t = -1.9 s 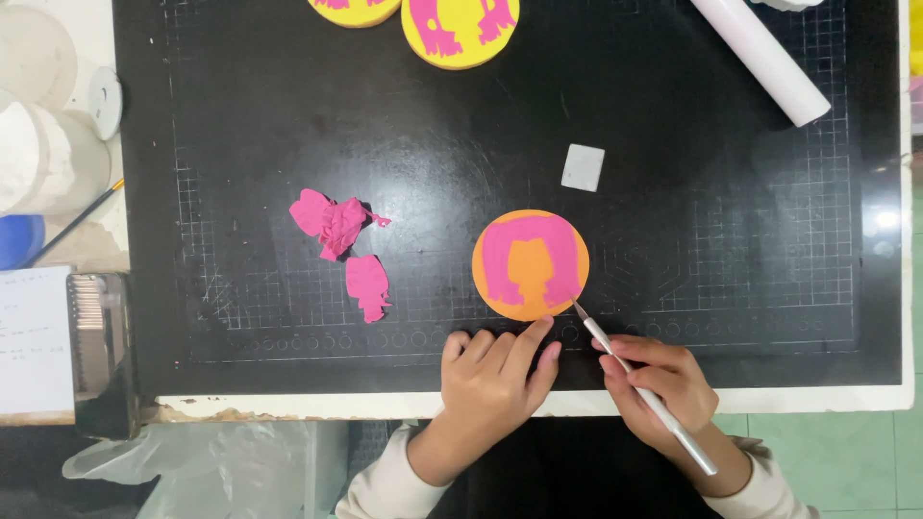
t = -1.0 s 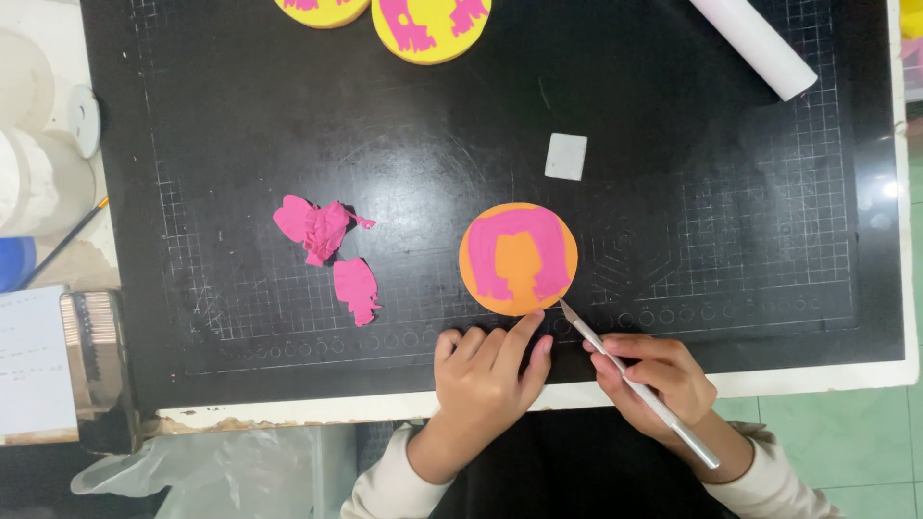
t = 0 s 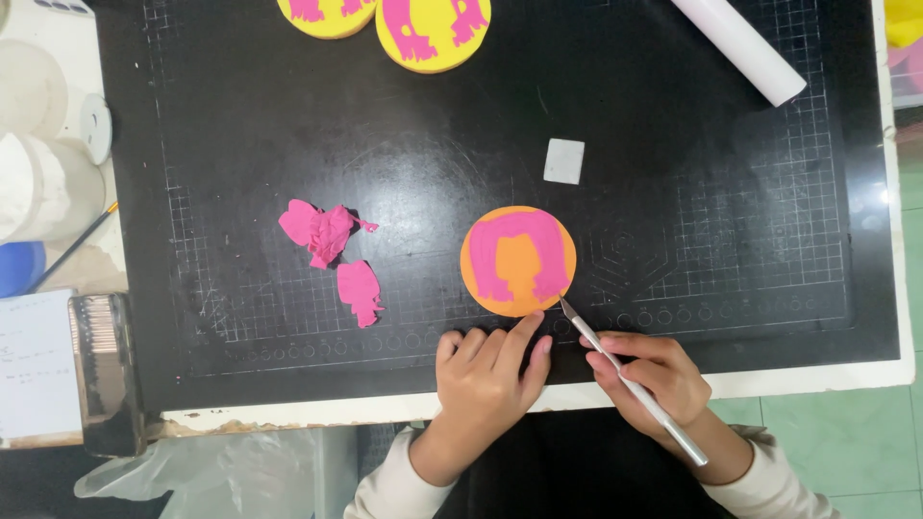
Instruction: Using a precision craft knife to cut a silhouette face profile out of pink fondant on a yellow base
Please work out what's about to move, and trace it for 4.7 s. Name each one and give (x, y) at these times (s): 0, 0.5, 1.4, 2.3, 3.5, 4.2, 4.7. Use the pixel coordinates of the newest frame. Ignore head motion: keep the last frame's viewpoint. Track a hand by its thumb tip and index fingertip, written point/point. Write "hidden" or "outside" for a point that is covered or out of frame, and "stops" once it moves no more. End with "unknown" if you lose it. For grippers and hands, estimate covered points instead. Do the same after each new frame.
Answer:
silver craft knife: (633, 382) (633, 380) (636, 374) (601, 380) (601, 379) (613, 387) (606, 382)
left hand: (546, 334)/(534, 314) (548, 310)/(534, 279) (566, 322)/(558, 315) (516, 319)/(503, 292) (543, 321)/(488, 268) (534, 316)/(488, 270) (535, 313)/(495, 269)
right hand: (591, 361)/(625, 382) (591, 361)/(624, 377) (598, 354)/(629, 364) (575, 353)/(593, 369) stops

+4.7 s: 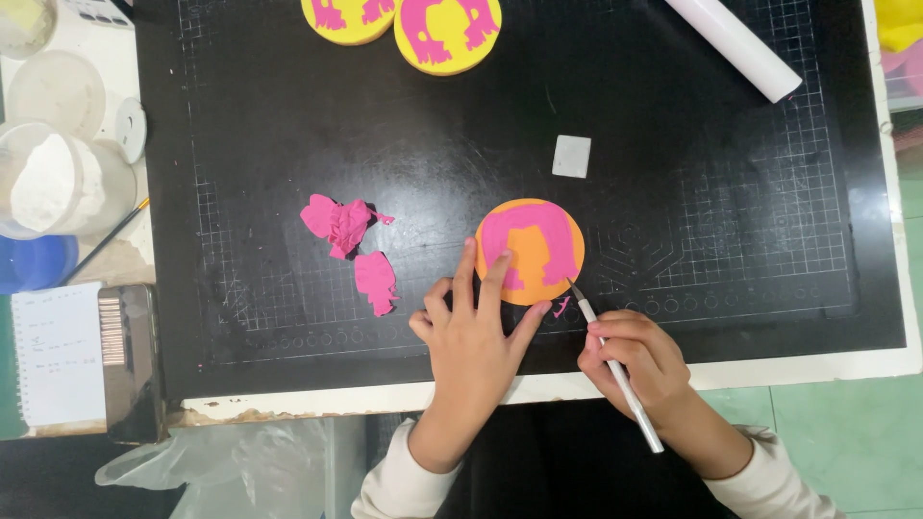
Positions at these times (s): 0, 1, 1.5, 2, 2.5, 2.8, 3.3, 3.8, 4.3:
silver craft knife: (614, 366) (618, 371) (616, 369) (622, 374) (663, 405) (677, 409) (706, 402) stops
left hand: (545, 302)/(506, 258) (544, 303)/(506, 257) (559, 301)/(559, 274) (563, 308)/(568, 276) (577, 355)/(570, 325) (551, 350)/(559, 345) (563, 328)/(562, 318) (537, 332)/(537, 333) (348, 302)/(352, 276)
right hand: (589, 335)/(603, 351) (593, 340)/(604, 352) (594, 337)/(606, 353) (598, 345)/(612, 361) (643, 380)/(645, 378) (653, 382)/(650, 382) (704, 379)/(704, 377) (701, 382)/(703, 380) (698, 368)/(703, 371)

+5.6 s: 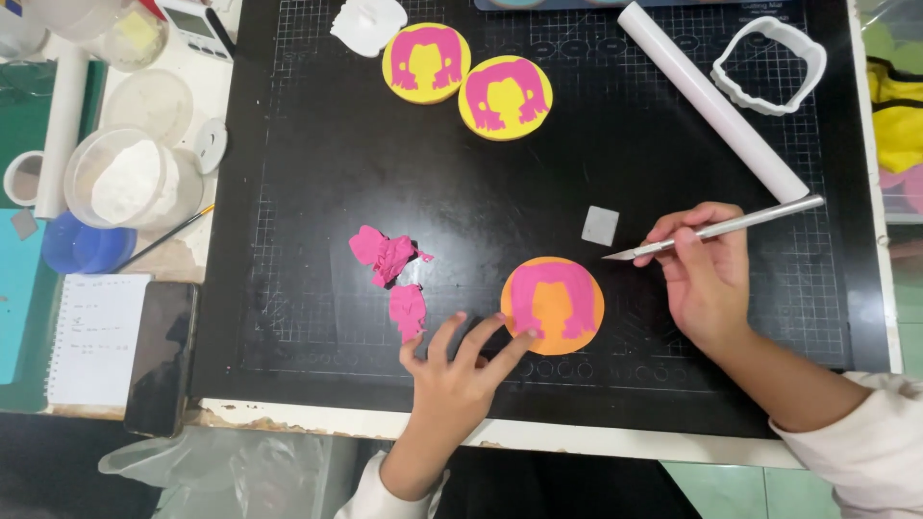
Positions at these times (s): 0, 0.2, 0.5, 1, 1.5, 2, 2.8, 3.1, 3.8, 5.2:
silver craft knife: (714, 229) (728, 227) (745, 227) (738, 238) (674, 264) (672, 316) (669, 323) (667, 322) (667, 324) (666, 295)
left hand: (465, 342)/(529, 328) (486, 339)/(524, 335) (465, 345)/(525, 333) (499, 337)/(522, 342) (544, 358)/(532, 313) (567, 354)/(531, 281) (571, 358)/(528, 289) stops
right hand: (682, 233)/(690, 224) (697, 231)/(703, 223) (710, 230)/(719, 224) (674, 243)/(697, 232) (617, 285)/(644, 262) (613, 319)/(628, 322) (609, 323)/(624, 320) (612, 322)/(629, 311) (609, 322)/(628, 317) (615, 307)/(616, 255)

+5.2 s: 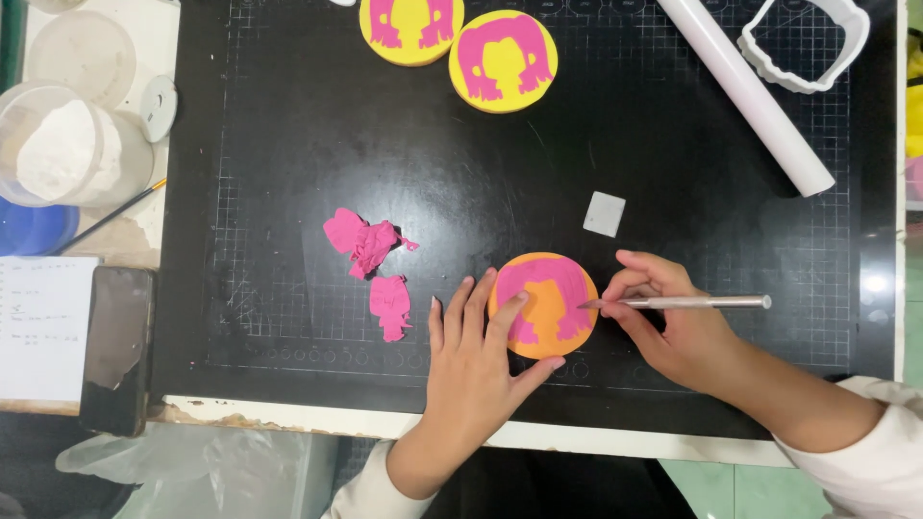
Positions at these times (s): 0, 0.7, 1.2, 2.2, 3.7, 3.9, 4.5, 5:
silver craft knife: (674, 303) (665, 294) (655, 290) (638, 283) (629, 294) (630, 295) (631, 303) (630, 311)
left hand: (562, 360)/(524, 295) (559, 362)/(524, 296) (558, 361)/(523, 296) (558, 362)/(522, 297) (556, 360)/(506, 330) stops
right hand: (615, 312)/(621, 257) (609, 309)/(644, 219) (603, 308)/(645, 218) (598, 300)/(602, 269) (596, 300)/(585, 286) (598, 300)/(584, 290) (601, 307)/(576, 297) (607, 316)/(597, 290)

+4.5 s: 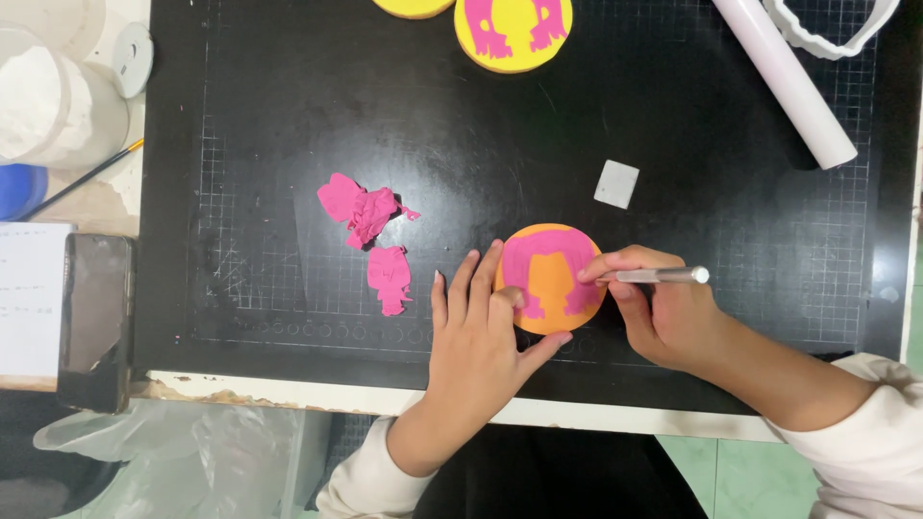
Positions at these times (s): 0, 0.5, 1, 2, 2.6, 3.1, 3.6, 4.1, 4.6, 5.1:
silver craft knife: (648, 275) (647, 283) (651, 296) (600, 374) (593, 364) (595, 360) (597, 362) (600, 367) (614, 372) (748, 251)
right hand: (616, 279)/(589, 270) (622, 289)/(613, 262) (626, 293)/(608, 275) (582, 375)/(589, 350) (583, 366)/(582, 363) (584, 362)/(590, 362) (587, 368)/(592, 368) (591, 375)/(593, 369) (605, 390)/(600, 370) (694, 273)/(727, 252)

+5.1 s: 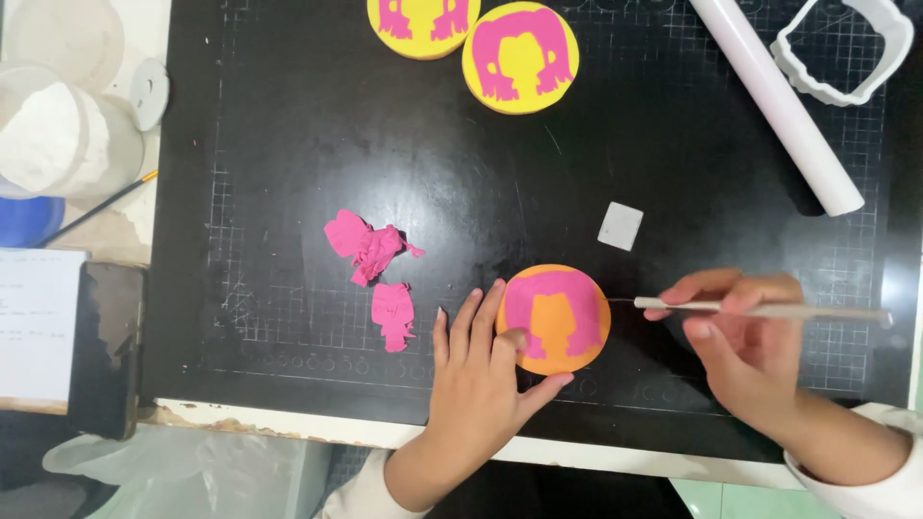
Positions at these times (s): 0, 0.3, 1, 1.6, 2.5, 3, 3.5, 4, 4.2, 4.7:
silver craft knife: (750, 308) (704, 294) (696, 334) (697, 342) (706, 351) (693, 376) (718, 342) (658, 282) (627, 309) (590, 288)
left hand: (568, 377)/(520, 345) (568, 379)/(518, 346) (567, 379)/(519, 346) (567, 380)/(519, 345) (567, 380)/(519, 345) (576, 390)/(560, 383) (397, 328)/(397, 316) (510, 379)/(502, 361) (505, 372)/(502, 352) (512, 370)/(494, 347)
right hand: (696, 325)/(729, 308) (658, 297)/(685, 282) (652, 328)/(668, 318) (654, 337)/(670, 331) (661, 338)/(679, 338) (646, 379)/(673, 371) (673, 341)/(702, 334) (608, 291)/(621, 283) (563, 318)/(587, 301) (535, 306)/(542, 280)

